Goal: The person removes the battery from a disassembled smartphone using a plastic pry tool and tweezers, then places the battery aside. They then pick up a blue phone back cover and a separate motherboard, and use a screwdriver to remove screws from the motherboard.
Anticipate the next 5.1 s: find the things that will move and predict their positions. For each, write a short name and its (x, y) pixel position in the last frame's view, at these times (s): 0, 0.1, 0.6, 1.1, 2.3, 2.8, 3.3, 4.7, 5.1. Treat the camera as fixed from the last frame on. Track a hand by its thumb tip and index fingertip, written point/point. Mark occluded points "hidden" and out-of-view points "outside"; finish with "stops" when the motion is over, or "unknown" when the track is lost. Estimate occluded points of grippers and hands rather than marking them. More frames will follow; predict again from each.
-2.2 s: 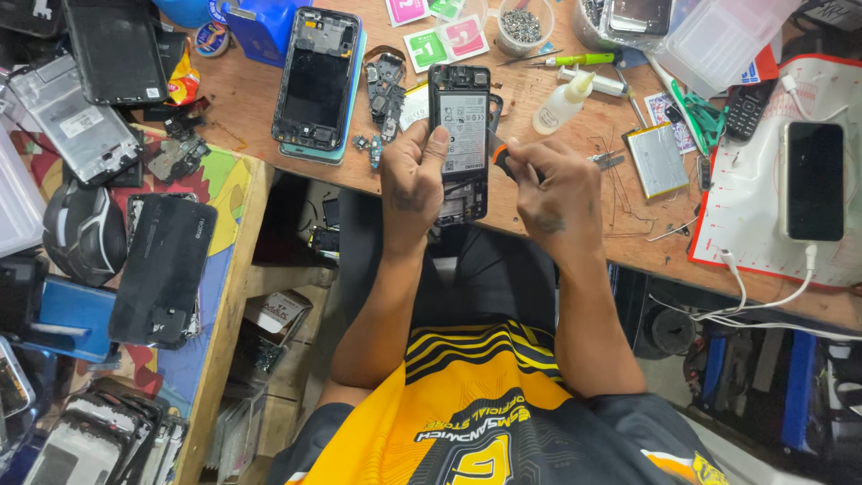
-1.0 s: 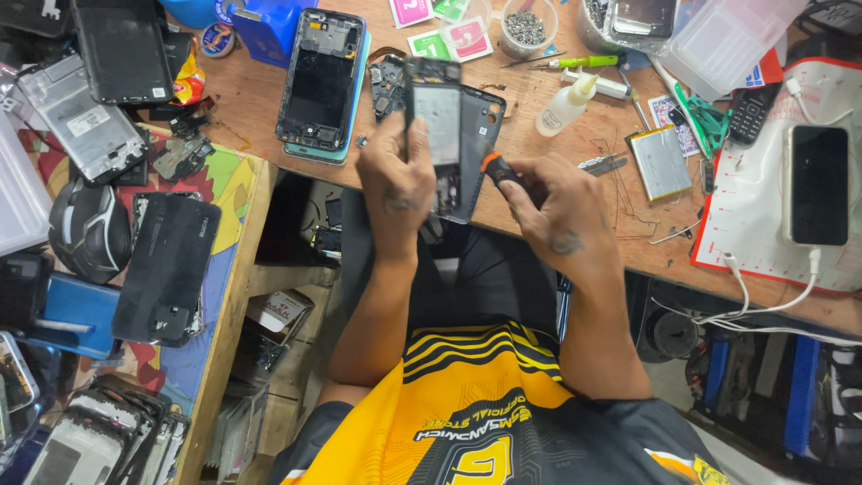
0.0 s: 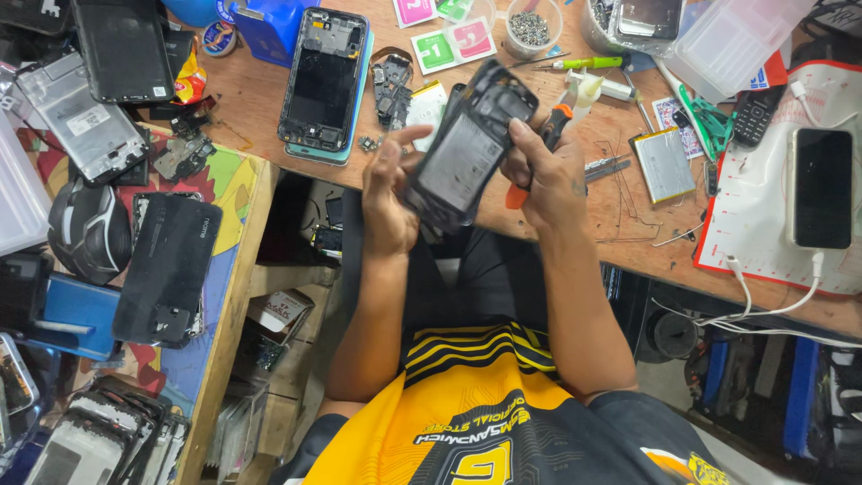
opened black smartphone chassis with battery: (469, 148) (477, 168) (454, 156) (455, 155) (451, 160) (439, 137) (429, 138) (452, 150) (446, 159)
orange and black pry tool: (540, 150) (540, 137) (523, 157) (521, 166) (521, 187) (497, 190) (505, 181) (511, 163) (513, 183)
left hand: (390, 149)/(425, 130) (456, 167)/(467, 153) (455, 160)/(460, 149) (456, 158)/(460, 144) (431, 152)/(448, 133) (423, 129)/(433, 155) (396, 132)/(425, 137) (443, 147)/(452, 155) (413, 145)/(445, 163)
right hand: (517, 125)/(515, 130) (507, 128)/(506, 118) (516, 149)/(510, 122) (510, 162)/(514, 141) (512, 172)/(499, 160) (484, 189)/(486, 163) (495, 177)/(483, 158) (504, 153)/(506, 140) (506, 173)/(493, 162)

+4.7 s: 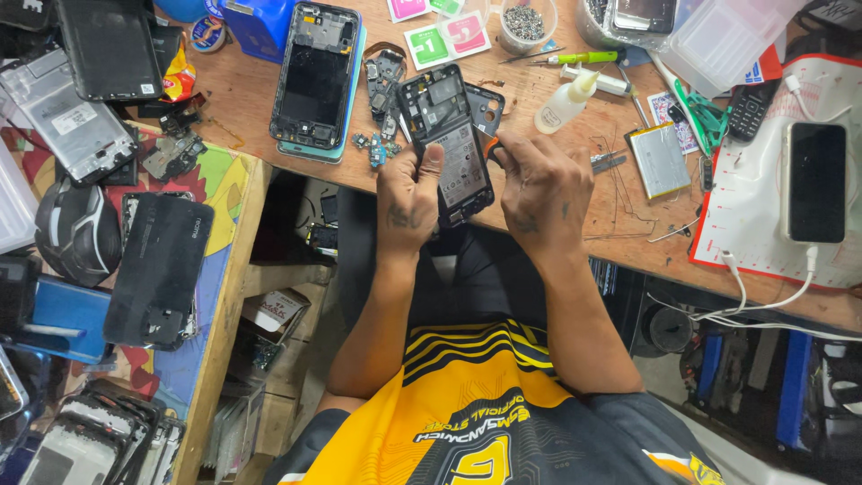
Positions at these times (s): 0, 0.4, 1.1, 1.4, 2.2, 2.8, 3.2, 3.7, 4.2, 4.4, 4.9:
opened black smartphone chassis with battery: (446, 145) (440, 156) (437, 147) (389, 121) (444, 153) (468, 176) (445, 155) (450, 161) (457, 166) (450, 163) (448, 166)
orange and black pry tool: (506, 159) (508, 179) (499, 175) (512, 188) (520, 161) (526, 140) (520, 155) (509, 156) (501, 150) (497, 149) (517, 172)
left hand: (437, 143)/(447, 151) (406, 141)/(439, 159) (412, 133)/(441, 155) (363, 110)/(398, 123) (332, 148)/(403, 139) (449, 158)/(459, 156) (414, 141)/(430, 133) (432, 146)/(441, 132) (453, 158)/(448, 166) (442, 157)/(439, 167) (421, 148)/(440, 145)
right hand: (499, 149)/(501, 135) (501, 169)/(488, 157) (491, 169)/(483, 150) (505, 179)/(514, 169) (501, 120)/(501, 127) (487, 127)/(495, 105) (500, 151)/(501, 117) (489, 151)/(493, 129) (491, 148)/(488, 129) (486, 147)/(480, 123) (503, 151)/(501, 141)

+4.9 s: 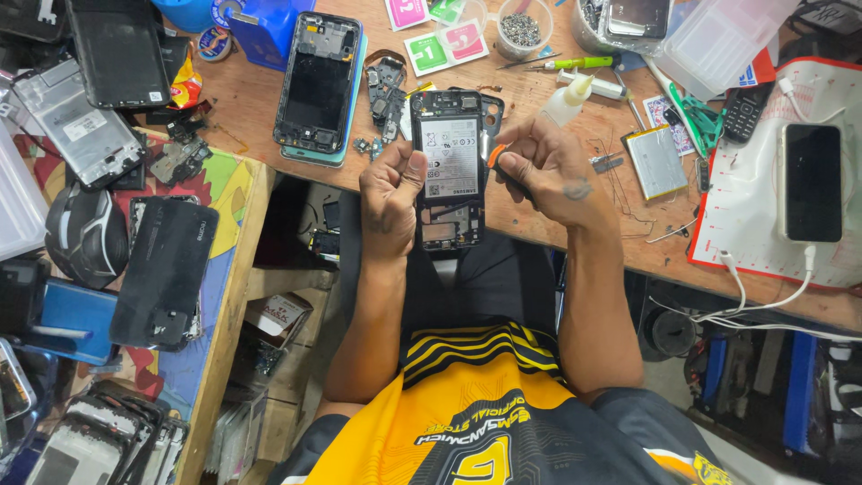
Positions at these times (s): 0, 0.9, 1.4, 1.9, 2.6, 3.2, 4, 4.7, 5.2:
opened black smartphone chassis with battery: (447, 170) (442, 172) (440, 167) (440, 152) (432, 158) (438, 161) (436, 146) (446, 140) (457, 138)
orange and black pry tool: (515, 175) (509, 183) (499, 171) (494, 168) (493, 175) (500, 184) (497, 163) (501, 212) (501, 212)
metal tweezers: (602, 159) (602, 159) (602, 159) (602, 159) (602, 159) (602, 159) (602, 159) (582, 180) (609, 136)
left hand: (420, 152)/(438, 149) (410, 149)/(431, 154) (408, 145)/(429, 154) (416, 135)/(428, 155) (394, 144)/(415, 156) (400, 142)/(424, 163) (400, 132)/(423, 146) (418, 120)/(432, 146) (426, 121)/(447, 135)
right hand: (500, 154)/(499, 144) (498, 157)/(494, 156) (486, 155)/(486, 150) (480, 160)/(488, 156) (481, 162)/(479, 161) (506, 177)/(505, 172) (487, 154)/(484, 141) (578, 193)/(575, 171) (600, 160)/(608, 143)

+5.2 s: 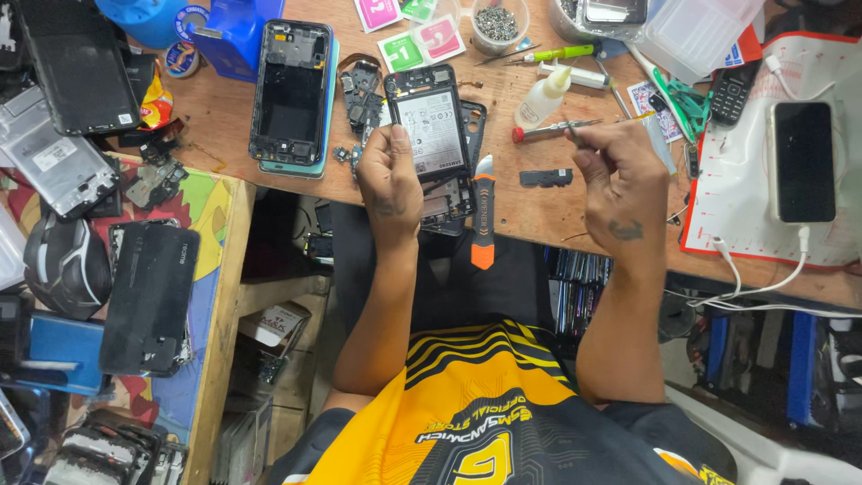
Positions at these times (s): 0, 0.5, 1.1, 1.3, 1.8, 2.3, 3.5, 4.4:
opened black smartphone chassis with battery: (430, 143) (428, 152) (422, 168) (421, 169) (414, 190) (406, 196) (408, 180) (423, 175)
metal tweezers: (576, 136) (518, 107) (502, 124) (500, 131) (498, 101) (488, 110) (496, 133) (516, 136)
left hand: (396, 128)/(420, 140) (392, 140)/(414, 134) (392, 146)/(405, 153) (393, 148)/(401, 153) (385, 161)/(398, 177) (379, 164)/(395, 174) (373, 150)/(390, 161) (463, 177)/(417, 135)
right hand: (574, 157)/(581, 139) (512, 103)/(528, 94) (487, 119)/(480, 115) (481, 127)/(476, 122) (492, 93)/(497, 99) (482, 99)/(485, 105) (474, 128)/(465, 130) (476, 125)/(475, 135)

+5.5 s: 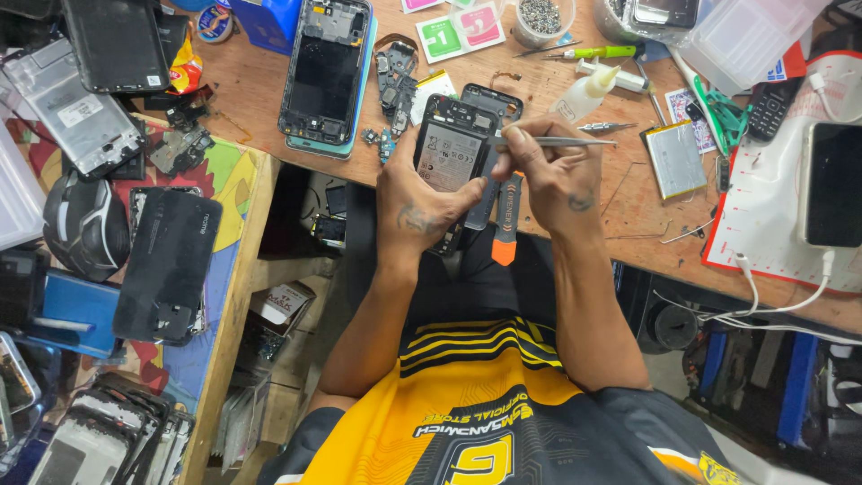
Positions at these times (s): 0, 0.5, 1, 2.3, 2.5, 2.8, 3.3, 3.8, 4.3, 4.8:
opened black smartphone chassis with battery: (447, 172) (460, 168) (465, 167) (457, 168) (462, 165) (465, 166) (461, 168) (462, 168) (452, 165) (449, 157)
left hand: (484, 183)/(449, 136) (498, 176)/(462, 132) (510, 173)/(471, 133) (493, 173)/(459, 133) (503, 168)/(467, 124) (513, 163)/(469, 130) (511, 166)/(465, 134) (513, 166)/(460, 137) (492, 169)/(460, 130) (487, 155)/(452, 116)

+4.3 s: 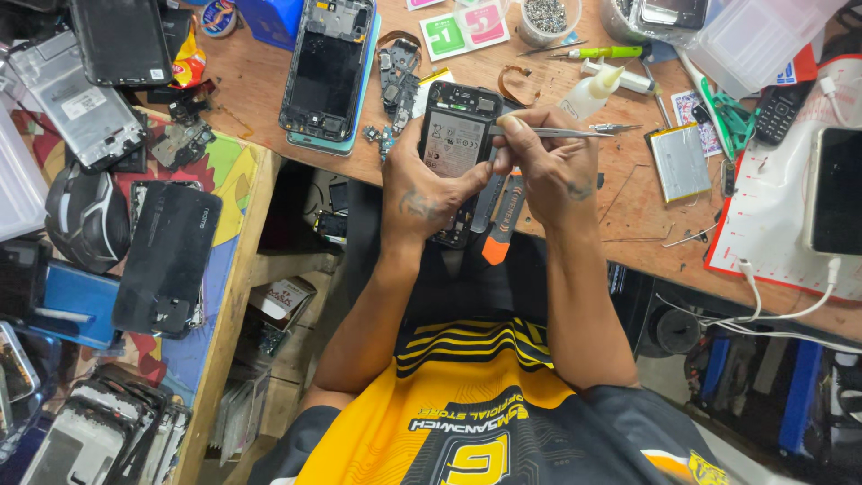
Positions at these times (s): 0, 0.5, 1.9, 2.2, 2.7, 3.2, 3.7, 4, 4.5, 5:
opened black smartphone chassis with battery: (453, 162) (449, 153) (440, 142) (441, 140) (442, 146) (450, 152) stops
metal tweezers: (552, 132) (542, 132) (519, 88) (522, 84) (535, 101) (542, 117) (534, 132) stops
thin metal spudger rod: (660, 101) (660, 101) (716, 44) (855, 21) (530, 139) (521, 150) (514, 157) stops
left hand: (492, 167)/(462, 126) (488, 153)/(454, 112) (479, 135)/(437, 111) (483, 134)/(440, 106) (489, 151)/(434, 106) (494, 159)/(436, 111) (496, 157)/(441, 109) (495, 162)/(445, 111) (493, 162)/(462, 119) (491, 164)/(459, 118)
right hand: (512, 121)/(504, 125) (514, 136)/(505, 117) (715, 86)/(722, 74) (821, 48)/(818, 40) (555, 156)/(559, 151) (550, 177)/(555, 166) (528, 166)/(535, 167) stops

